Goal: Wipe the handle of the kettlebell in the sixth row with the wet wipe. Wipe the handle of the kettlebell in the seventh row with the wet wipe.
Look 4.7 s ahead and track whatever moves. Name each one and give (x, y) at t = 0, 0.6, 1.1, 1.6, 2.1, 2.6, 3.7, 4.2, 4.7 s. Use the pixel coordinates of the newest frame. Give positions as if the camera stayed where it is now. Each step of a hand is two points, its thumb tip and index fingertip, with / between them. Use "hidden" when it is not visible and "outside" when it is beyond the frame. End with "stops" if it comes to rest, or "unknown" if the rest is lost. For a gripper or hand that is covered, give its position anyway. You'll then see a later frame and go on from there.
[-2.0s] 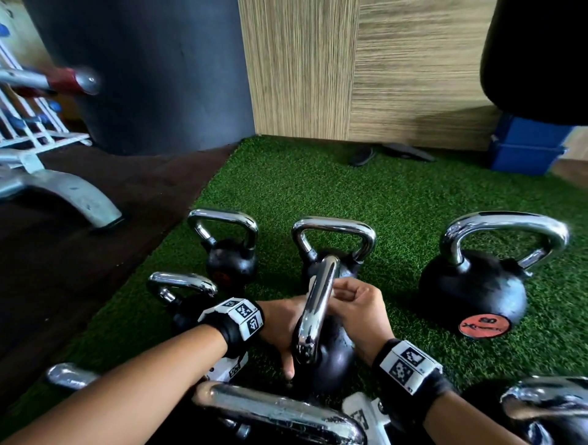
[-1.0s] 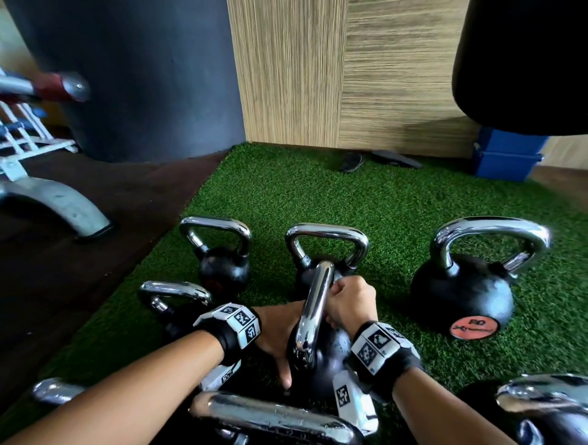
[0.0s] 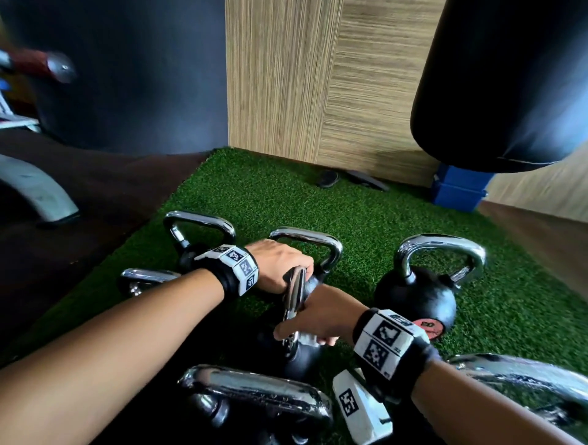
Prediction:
white wet wipe: hidden hidden (331, 290) (326, 301) (334, 300) (308, 322) (272, 392) (308, 405) (333, 420)
black kettlebell with chrome handle: (294, 335) (285, 327) (277, 323) (282, 325) (286, 326) (284, 333) stops
black kettlebell with chrome handle: (255, 417) (255, 417) (255, 417) (255, 417) (255, 417) (255, 417) (246, 427) (248, 426) (255, 425)
left hand: (290, 284)/(305, 277) (260, 293)/(256, 283) (235, 300)/(248, 266) (256, 289)/(264, 267) (256, 294)/(259, 280) (213, 318)/(240, 295) outside/(227, 385) stops
right hand: (273, 335)/(302, 330) (325, 317)/(334, 305) (333, 288)/(334, 306) (324, 312)/(329, 317) (322, 308)/(332, 309) (300, 332)/(298, 320) (277, 389)/(266, 387) (312, 412)/(310, 422) (338, 420)/(330, 410)

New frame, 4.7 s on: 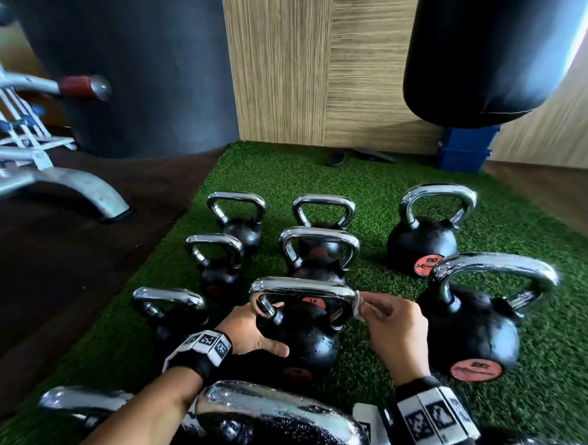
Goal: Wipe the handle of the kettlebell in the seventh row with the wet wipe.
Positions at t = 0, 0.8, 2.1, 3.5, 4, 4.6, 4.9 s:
white wet wipe: (357, 305) (352, 248) (284, 281) (259, 318) (290, 290) (293, 285) (294, 283)
left hand: (291, 350)/(279, 305) (281, 227)/(288, 226) (287, 274)/(293, 272) (258, 318)/(265, 322) (289, 285)/(277, 295) (291, 274)/(295, 285) (296, 269)/(304, 268)
right hand: (361, 305)/(355, 298) (358, 253)/(361, 246) (323, 338)/(330, 322) (320, 338)/(330, 321) (329, 370)/(321, 355) (302, 330)/(319, 296) (302, 329)/(319, 296)

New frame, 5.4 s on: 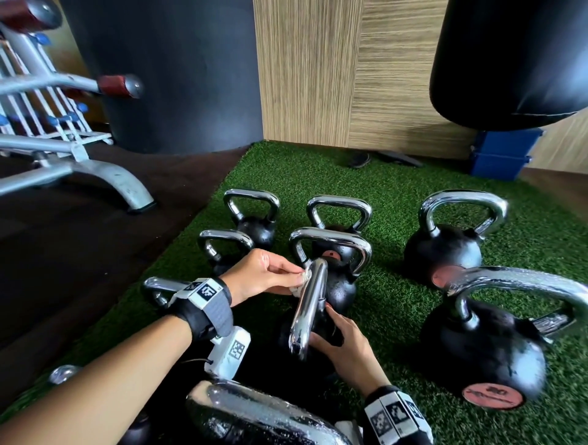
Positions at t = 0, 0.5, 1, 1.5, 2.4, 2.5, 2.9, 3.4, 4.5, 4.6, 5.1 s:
white wet wipe: (301, 280) (286, 337) (285, 366) (304, 256) (325, 288) (323, 288) (326, 269) (320, 261) (309, 355) (309, 353) (307, 350)
left hand: (300, 281)/(305, 276) (284, 336)/(285, 325) (293, 362)/(290, 352) (298, 257)/(300, 247) (280, 375)/(303, 332) (291, 382)/(305, 345) (282, 364)/(289, 321) (292, 373)/(304, 329) (293, 375)/(310, 332) (294, 375)/(310, 332) (290, 379)/(325, 324)
right hand: (306, 334)/(325, 300) (305, 334)/(325, 301) (305, 334)/(325, 301) (311, 275)/(315, 248) (322, 289)/(326, 297) (319, 290)/(325, 300) (324, 275)/(324, 262) (326, 275)/(314, 265) (311, 352)/(299, 352) (306, 349)/(295, 346) (302, 346)/(294, 340)

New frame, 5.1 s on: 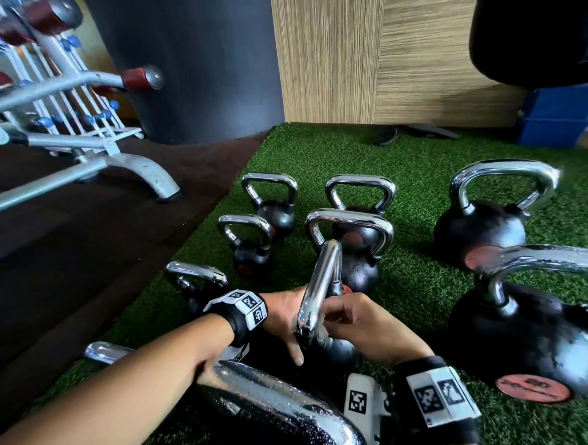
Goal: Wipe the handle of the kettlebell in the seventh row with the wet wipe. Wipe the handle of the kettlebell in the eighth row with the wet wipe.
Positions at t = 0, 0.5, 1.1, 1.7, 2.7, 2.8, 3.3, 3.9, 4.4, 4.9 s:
white wet wipe: (322, 334) (299, 289) (336, 274) (342, 260) hidden hidden (373, 303) (292, 371) (266, 382) (260, 399)
black kettlebell with chrome handle: (276, 415) (276, 415) (276, 415) (276, 415) (276, 415) (276, 415) (276, 415) (276, 415) outside outside
left hand: (306, 361)/(342, 308) (302, 359)/(324, 326) (301, 363)/(335, 300) (302, 358)/(331, 298) (294, 318)/(303, 282) (283, 305)/(322, 273) (283, 278)/(335, 271) (197, 423)/(247, 355) outside/(266, 408) (267, 415)/(264, 380)
right hand: (316, 329)/(307, 323) (310, 307)/(295, 288) (319, 286)/(332, 274) (332, 254)/(343, 264) (344, 271)/(343, 250) (356, 280)/(362, 268) (357, 306)/(367, 302) (289, 387)/(288, 341) (263, 383)/(258, 354) (247, 396)/(251, 383)

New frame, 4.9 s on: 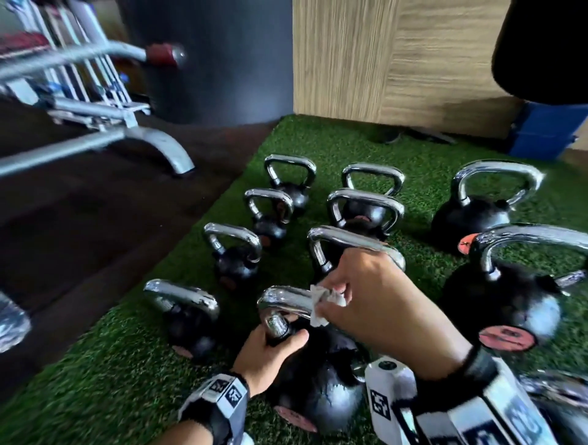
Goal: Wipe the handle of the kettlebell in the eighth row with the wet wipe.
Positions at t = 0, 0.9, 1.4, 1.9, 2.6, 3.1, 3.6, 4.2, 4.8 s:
white wet wipe: (323, 303) (356, 320) (391, 353) (389, 370) (357, 395) (319, 353) (316, 299) (266, 291) (257, 333)
black kettlebell with chrome handle: (317, 358) (317, 355) (317, 356) (318, 357) (318, 365) (316, 392) (317, 359) stops
left hand: (306, 337)/(299, 316) (304, 335)/(302, 314) (304, 332)/(302, 314) (305, 332)/(305, 316) (299, 346)/(267, 368) (307, 355)/(319, 325) (309, 306)/(315, 283) (257, 291)/(267, 276) (268, 337)/(264, 323)
right hand: (315, 300)/(315, 293) (347, 328)/(350, 312) (383, 363)/(383, 359) (380, 382)/(383, 371) (352, 417)/(367, 394) (320, 354)/(353, 350) (326, 365)/(344, 339) (327, 369)/(342, 355) (326, 379)/(341, 352)

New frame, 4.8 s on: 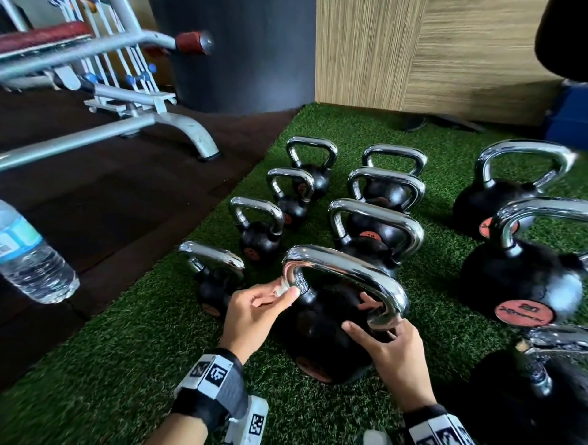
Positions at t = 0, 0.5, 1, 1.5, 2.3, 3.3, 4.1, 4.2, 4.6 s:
white wet wipe: (282, 288) (325, 265) (334, 250) (343, 233) (317, 280) (295, 287) (376, 254) (380, 266) (356, 275)
left hand: (293, 291)/(288, 280) (327, 259)/(321, 255) (331, 266)/(332, 258) (340, 236)/(343, 227) (316, 279)/(323, 275) (290, 293)/(291, 271) (316, 238)/(330, 237) (310, 255)/(322, 250) (315, 281)/(320, 279)
right hand: (345, 330)/(359, 309) (346, 365)/(343, 354) (344, 288)/(350, 281) (345, 288)/(351, 282) (345, 289)/(349, 281) (374, 280)/(374, 268) (374, 264)/(383, 249) (379, 270)/(386, 264) (349, 272)/(353, 264)

